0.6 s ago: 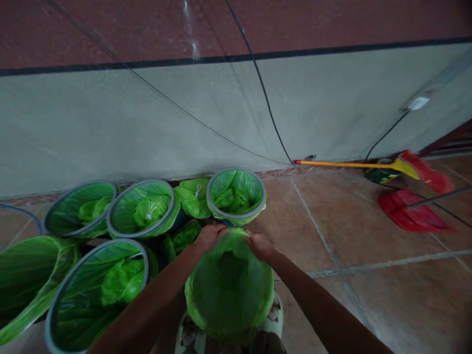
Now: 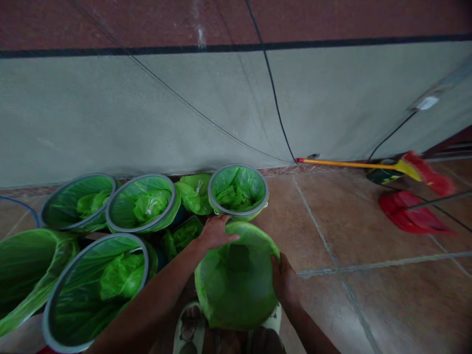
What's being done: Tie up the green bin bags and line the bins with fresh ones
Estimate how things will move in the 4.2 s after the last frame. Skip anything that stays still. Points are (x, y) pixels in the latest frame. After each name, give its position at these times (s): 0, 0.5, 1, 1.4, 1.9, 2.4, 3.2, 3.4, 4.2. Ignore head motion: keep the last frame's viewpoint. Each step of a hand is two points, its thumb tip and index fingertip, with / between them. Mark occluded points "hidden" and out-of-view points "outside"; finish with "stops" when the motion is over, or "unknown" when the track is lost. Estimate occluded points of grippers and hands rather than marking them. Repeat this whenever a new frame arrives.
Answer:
small white bin: (237, 275) (233, 275) (232, 276) (234, 277) (236, 277) (237, 279) (226, 280) stops
light green bin liner: (237, 274) (233, 274) (232, 275) (234, 276) (236, 276) (236, 278) (225, 279) stops
left hand: (237, 236)/(232, 218) (233, 219)/(229, 224) (228, 232)/(230, 225) (222, 226)/(219, 215) (226, 223)/(226, 228) (224, 234)/(223, 230) (221, 226)/(221, 230) (220, 233)/(222, 229) (220, 221)/(220, 230)
right hand: (274, 255)/(270, 254) (266, 233)/(266, 230) (246, 234)/(242, 229) (270, 257)/(270, 252) unknown

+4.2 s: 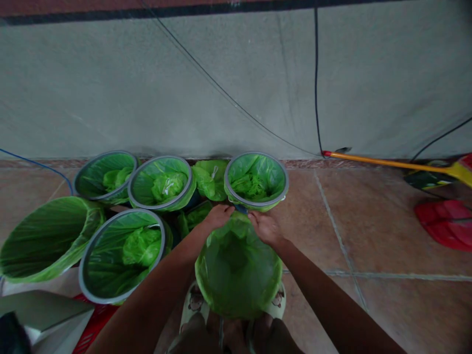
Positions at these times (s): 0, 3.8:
small white bin: (238, 265) (240, 255)
light green bin liner: (238, 264) (234, 251)
left hand: (234, 208)/(233, 217) (206, 249)/(211, 245)
right hand: (251, 215)/(249, 214) (240, 241)/(239, 244)

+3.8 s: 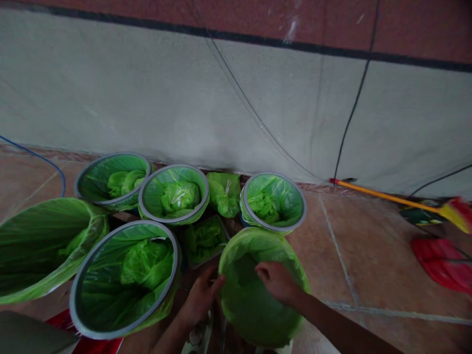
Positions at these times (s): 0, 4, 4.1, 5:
small white bin: (262, 286) (269, 208) stops
light green bin liner: (260, 283) (270, 199) stops
dark blue bin: (272, 206) (272, 284) (270, 283) (266, 292)
grey bin rim ring: (274, 202) (273, 280) (270, 278) (265, 287)
green drawstring bin bag: (271, 205) (269, 280) (266, 278) (260, 281)
right hand: (258, 268)/(257, 271) (295, 313)/(298, 325) (293, 300)/(294, 302) (303, 303)/(298, 297)

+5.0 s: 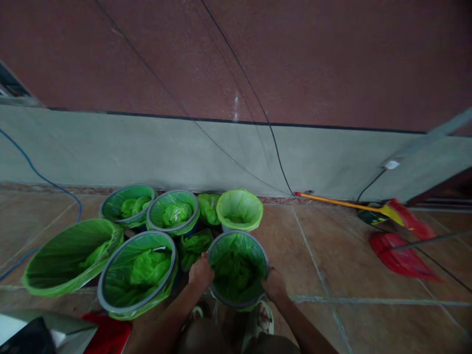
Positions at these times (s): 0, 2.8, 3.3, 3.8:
grey bin rim ring: (237, 268) (242, 209) stops

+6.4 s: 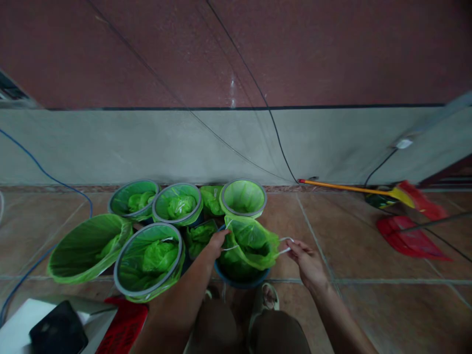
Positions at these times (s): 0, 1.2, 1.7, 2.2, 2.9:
green drawstring bin bag: (249, 247) (240, 255) (242, 250) (236, 251) (232, 251)
left hand: (231, 232)/(231, 234) (225, 236)/(225, 232) (226, 241)/(229, 232) (217, 236)/(218, 226) (202, 205)/(205, 201)
right hand: (288, 242)/(287, 244) (242, 229)/(242, 225) (236, 240)/(233, 241) (241, 231)/(237, 224) (271, 211)/(268, 218)

